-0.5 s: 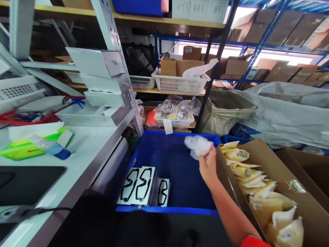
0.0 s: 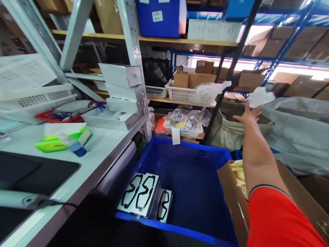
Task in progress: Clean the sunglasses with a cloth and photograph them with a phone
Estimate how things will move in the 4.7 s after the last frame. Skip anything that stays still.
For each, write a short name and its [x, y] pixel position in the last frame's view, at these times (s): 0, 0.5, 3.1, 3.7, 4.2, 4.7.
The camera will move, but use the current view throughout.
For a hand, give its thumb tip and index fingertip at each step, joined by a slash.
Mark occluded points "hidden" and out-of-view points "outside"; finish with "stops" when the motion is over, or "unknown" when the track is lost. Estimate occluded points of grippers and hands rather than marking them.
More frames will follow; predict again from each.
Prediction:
right hand: [243, 105]/[249, 109] [189, 139]/[190, 141] unknown

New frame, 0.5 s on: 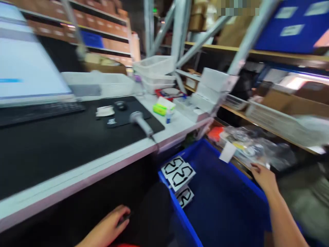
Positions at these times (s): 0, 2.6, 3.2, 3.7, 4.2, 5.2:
right hand: [251, 162]/[251, 165] outside outside outside unknown

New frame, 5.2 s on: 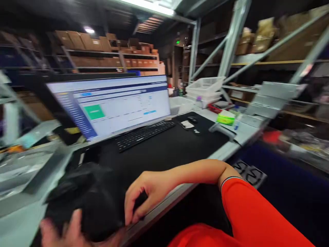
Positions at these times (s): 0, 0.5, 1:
black plastic bag: [158, 176] [210, 199] [239, 203]
right hand: [131, 225]/[129, 226] outside/[245, 183] [304, 232]/[298, 225]

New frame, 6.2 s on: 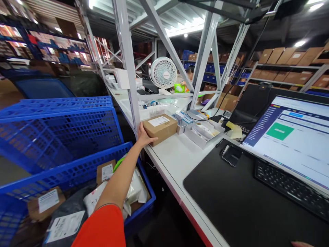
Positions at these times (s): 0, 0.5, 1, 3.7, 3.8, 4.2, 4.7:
brown cardboard parcel with shipping label: [160, 128] [189, 143] [265, 185] [254, 125] [258, 123] [261, 122] [257, 117]

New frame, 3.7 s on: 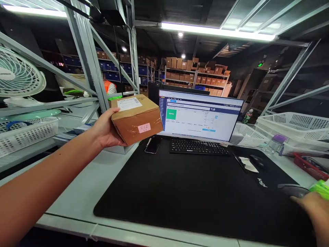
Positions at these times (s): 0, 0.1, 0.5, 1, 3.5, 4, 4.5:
brown cardboard parcel with shipping label: [136, 119] [138, 116] [140, 114] [136, 111] [162, 168] [175, 179] [169, 182]
black utility knife: [239, 162] [239, 162] [239, 162] [239, 162] [239, 162] [233, 155] [224, 144]
left hand: [125, 108]/[132, 116] [127, 105]/[134, 114] [133, 102]/[135, 108] [128, 99]/[131, 105] [153, 177]/[163, 148] [163, 190]/[175, 167] [165, 198]/[164, 183]

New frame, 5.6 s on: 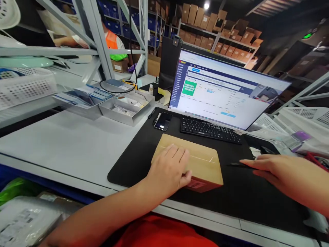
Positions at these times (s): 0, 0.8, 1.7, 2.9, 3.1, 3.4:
brown cardboard parcel with shipping label: [189, 165] [189, 163] [182, 166] [181, 169] [183, 165] [176, 157]
black utility knife: [240, 165] [200, 141] [206, 139] [226, 151] [236, 149] [262, 161]
left hand: [188, 169]/[187, 154] [194, 160]/[184, 159] [171, 194]/[176, 185] [190, 151]/[188, 145] [187, 146]/[185, 139] [172, 145]/[161, 133]
right hand: [258, 169]/[243, 163] [197, 152]/[193, 140] [200, 145]/[200, 140] [236, 154]/[228, 147] [242, 153]/[237, 146] [261, 167]/[255, 156]

